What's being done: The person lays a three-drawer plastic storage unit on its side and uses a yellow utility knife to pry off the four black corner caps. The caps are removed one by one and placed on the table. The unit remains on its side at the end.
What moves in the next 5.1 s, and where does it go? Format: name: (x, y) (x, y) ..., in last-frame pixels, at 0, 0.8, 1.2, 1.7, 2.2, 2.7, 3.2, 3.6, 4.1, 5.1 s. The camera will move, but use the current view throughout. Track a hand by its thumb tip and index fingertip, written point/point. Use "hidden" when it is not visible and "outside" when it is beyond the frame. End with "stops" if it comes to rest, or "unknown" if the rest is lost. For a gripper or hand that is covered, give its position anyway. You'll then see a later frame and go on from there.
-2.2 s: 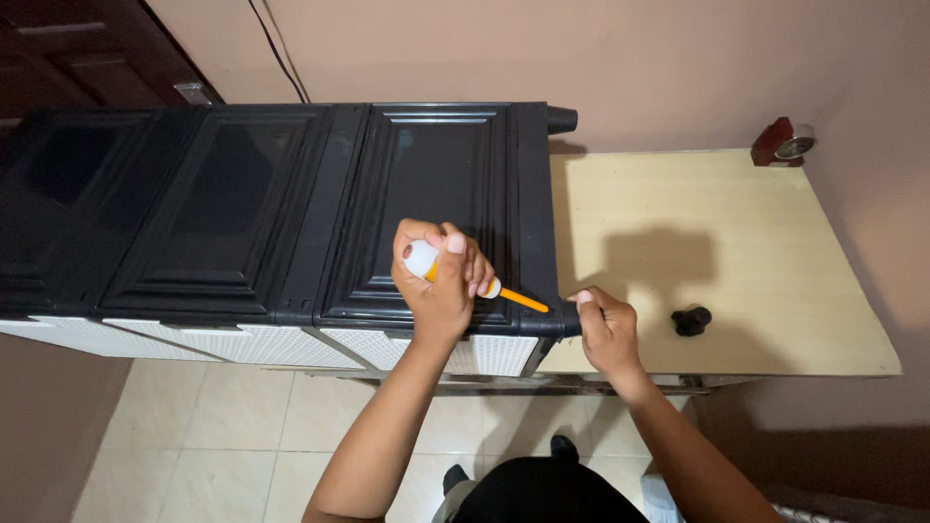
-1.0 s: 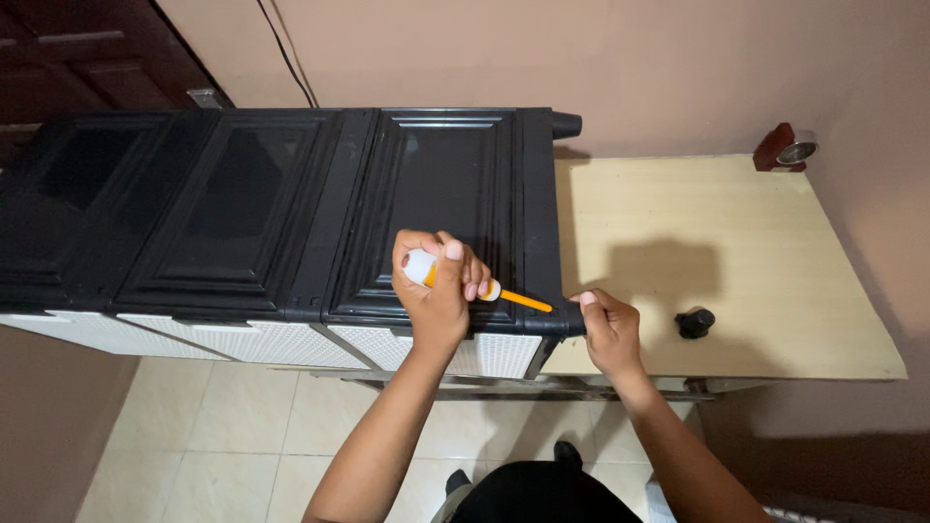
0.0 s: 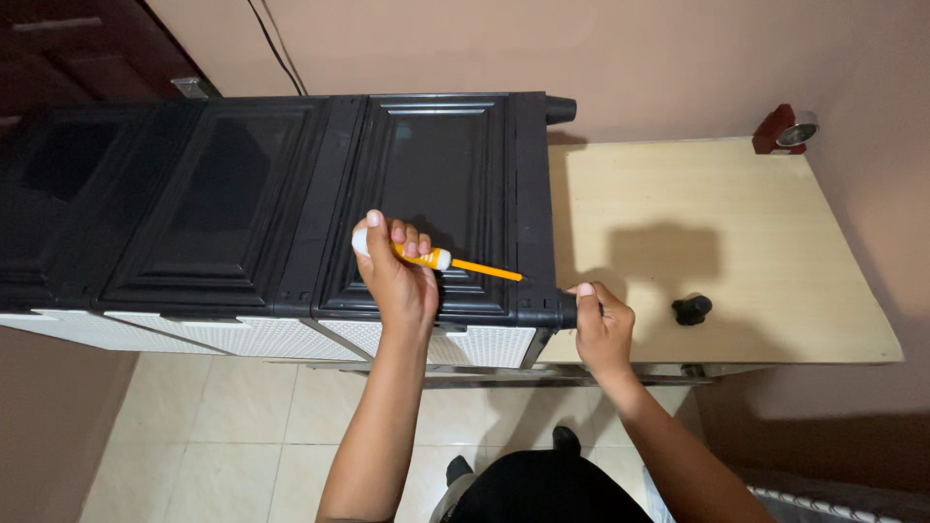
yellow and white screwdriver: (434, 259) (440, 263) (439, 264) (438, 263) (440, 262) (442, 264) (456, 263) (458, 262) (456, 265) (468, 261)
black plastic corner cap: (573, 309) (576, 308) (576, 308) (576, 308) (581, 310) (598, 313) (695, 289) (693, 309) (661, 329) (661, 329)
left hand: (368, 215)/(382, 227) (374, 219)/(389, 233) (376, 220)/(390, 232) (374, 220)/(390, 234) (376, 220)/(392, 233) (378, 219)/(393, 229) (389, 218)/(405, 236) (389, 220)/(407, 239) (386, 222)/(404, 239) (387, 228)/(413, 226)
right hand: (586, 288)/(568, 296) (583, 288)/(566, 298) (589, 289)/(568, 301) (590, 289)/(571, 298) (594, 289)/(573, 298) (616, 291)/(594, 306) (681, 300)/(692, 283) (675, 315)/(684, 302) (673, 292)/(695, 282) (506, 292)/(510, 259)

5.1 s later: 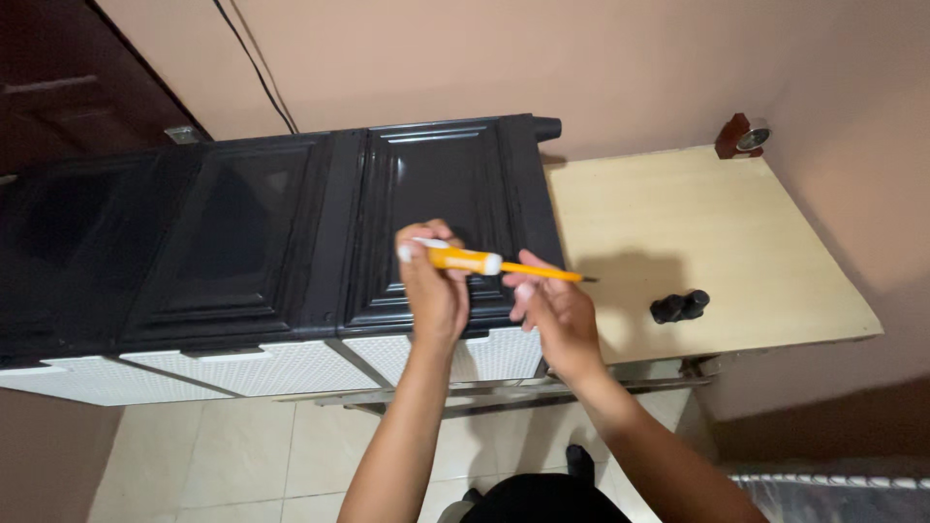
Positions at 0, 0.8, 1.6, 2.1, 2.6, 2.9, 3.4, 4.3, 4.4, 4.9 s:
black plastic drawer unit: (276, 261) (271, 262) (271, 272) (273, 263) (263, 254) (259, 271) (222, 307) (233, 295) (232, 290) (238, 251)
yellow and white screwdriver: (487, 263) (606, 278) (575, 267) (576, 265) (592, 291) (602, 333) (600, 398) (568, 393) (566, 387) (557, 349)
black plastic corner cap: (546, 128) (546, 128) (552, 131) (553, 129) (567, 112) (583, 115) (611, 140) (618, 184) (617, 183) (608, 190)
left hand: (410, 238)/(432, 235) (398, 156)/(375, 141) (395, 126)/(368, 130) (396, 121)/(368, 123) (391, 109)/(361, 111) (381, 116)/(348, 115) (356, 157)/(310, 143) (338, 222)/(282, 197) (339, 223)/(282, 199) (355, 234)/(296, 209)
right hand: (527, 287)/(525, 259) (569, 269)/(585, 268) (540, 266)/(562, 271) (543, 264)/(563, 272) (554, 284)/(582, 284) (563, 324)/(583, 314) (563, 385)/(587, 375) (533, 390)/(565, 377) (531, 385)/(564, 371) (527, 349)/(560, 343)

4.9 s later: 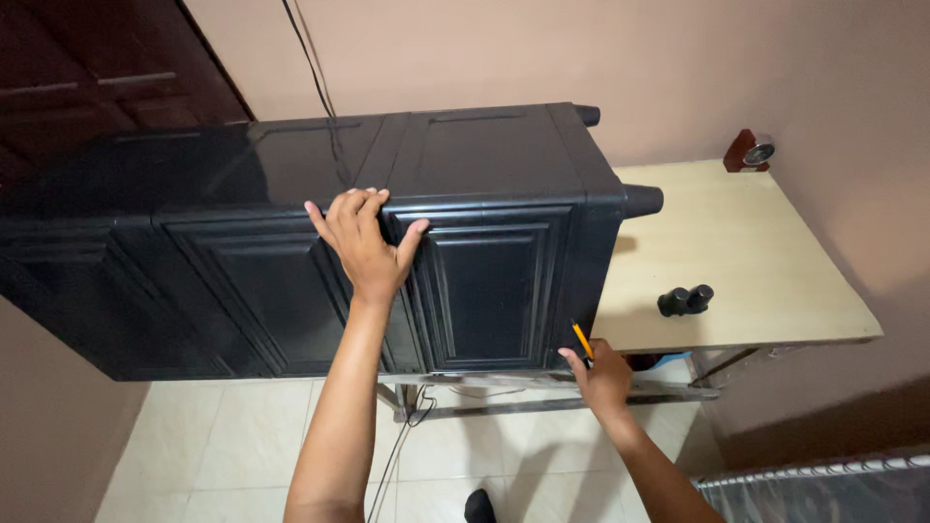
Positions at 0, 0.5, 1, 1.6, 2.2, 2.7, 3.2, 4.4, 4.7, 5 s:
yellow and white screwdriver: (589, 353) (583, 345) (581, 350) (605, 365) (547, 332) (555, 305) (558, 315) (558, 316) (564, 314) (567, 312)
black plastic corner cap: (642, 200) (638, 231) (635, 235) (628, 223) (628, 223) (633, 226) (620, 235) (611, 229) stops
left hand: (427, 219)/(382, 193) (437, 247)/(392, 220) (440, 249)/(393, 224) (516, 316)/(477, 270) (541, 360)/(537, 331) (545, 331)/(544, 299) (556, 342)/(540, 315) (554, 336)/(546, 328) (559, 335)/(550, 326) (561, 331)/(549, 321)
right hand: (560, 352)/(590, 348) (562, 344)/(583, 343) (568, 346)/(580, 340) (614, 348)/(601, 342) (600, 302)/(610, 285) (610, 249)/(622, 204) (605, 255)/(609, 218) (597, 247)/(597, 212) (597, 252)/(596, 221) (600, 251)/(595, 220)

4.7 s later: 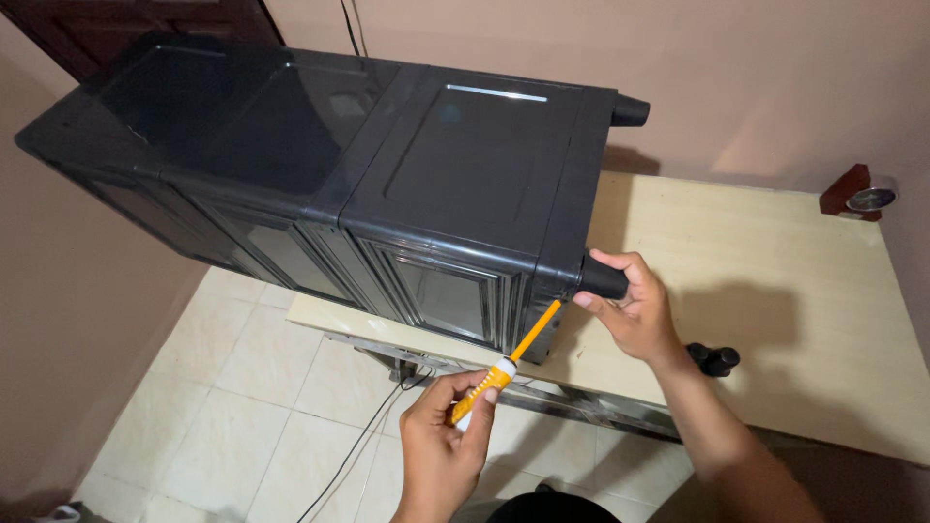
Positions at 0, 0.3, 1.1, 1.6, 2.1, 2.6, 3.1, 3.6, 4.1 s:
left hand: (488, 393)/(485, 377) (488, 391)/(482, 375) (488, 385)/(485, 370) (492, 382)/(490, 369) (494, 379)/(489, 363) (496, 380)/(490, 363) (495, 374)/(498, 363) (496, 379)/(497, 364) (497, 385)/(494, 369)
right hand: (581, 296)/(591, 259) (582, 297)/(590, 259) (587, 296)/(588, 251) (593, 294)/(593, 250) (588, 291)/(596, 249) (590, 293)/(597, 249) (606, 287)/(602, 244) stops

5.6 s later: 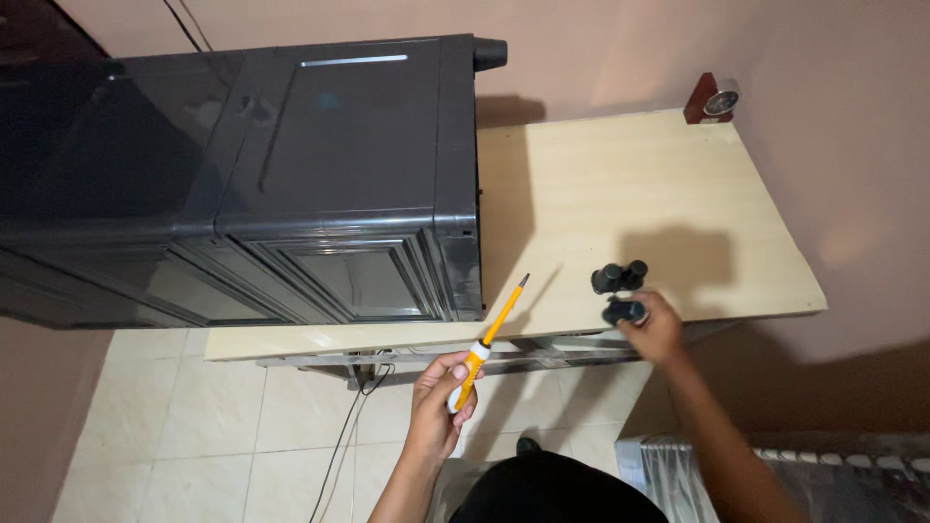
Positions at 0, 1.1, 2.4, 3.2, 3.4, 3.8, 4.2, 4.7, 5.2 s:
black plastic drawer unit: (196, 192) (196, 192) (196, 192) (196, 192) (169, 197) (190, 202) (203, 206) (207, 203) (209, 198)
yellow and white screwdriver: (481, 350) (502, 350) (527, 331) (519, 175) (497, 127) (495, 149) stops
black plastic corner cap: (625, 311) (636, 294) (580, 305) stops
left hand: (460, 368)/(470, 357) (484, 367)/(492, 354) (493, 383)/(488, 362) (243, 175)/(230, 169) (269, 109)/(247, 100) (305, 61)/(276, 41) (309, 56)/(278, 51) (312, 51)/(284, 45) (314, 43)/(283, 39)
right hand: (618, 320)/(629, 297) (620, 302)/(633, 274) (531, 321)/(518, 321) (476, 172)/(514, 169) (465, 142)/(506, 141) (471, 142)/(501, 161) stops

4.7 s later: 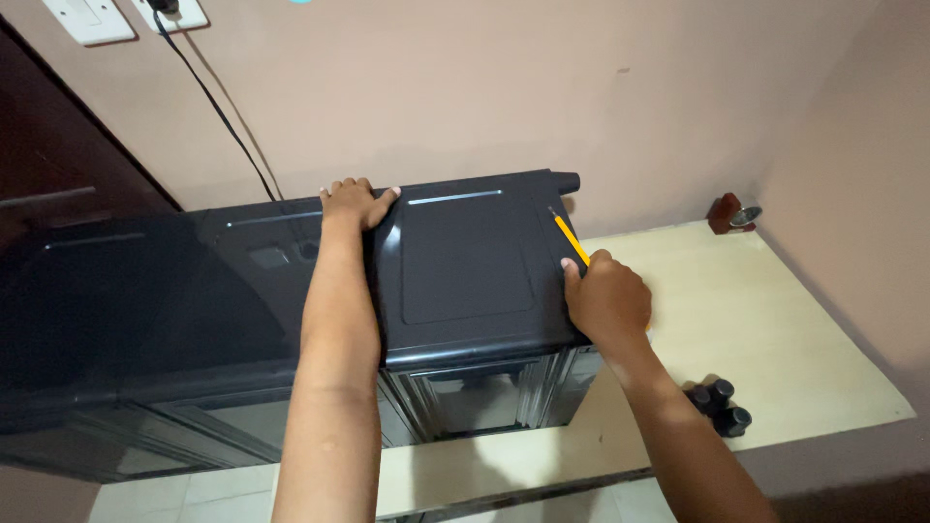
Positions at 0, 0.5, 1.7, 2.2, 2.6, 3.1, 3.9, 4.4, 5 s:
black plastic drawer unit: (283, 331) (287, 326) (222, 397) (234, 417) (256, 392) (264, 374) (279, 346) (286, 332) (284, 321)
yellow and white screwdriver: (587, 260) (592, 263) (623, 423) (608, 477) (599, 468) (592, 449) (574, 429) (587, 436) (541, 467)
left hand: (396, 191)/(365, 187) (399, 185)/(365, 182) (375, 267)/(304, 235) (368, 362)/(281, 323) (385, 387)/(302, 352) (401, 390)/(322, 358) (410, 395)/(341, 362) (414, 388)/(346, 357) (539, 521)/(509, 459)
right hand: (565, 264)/(594, 279) (573, 265)/(598, 280) (592, 410)/(615, 406) (583, 464)/(607, 455) (581, 458)/(602, 450) (574, 442)/(591, 438) (564, 423)/(576, 418) (576, 428)/(585, 417) (552, 461)/(525, 450)

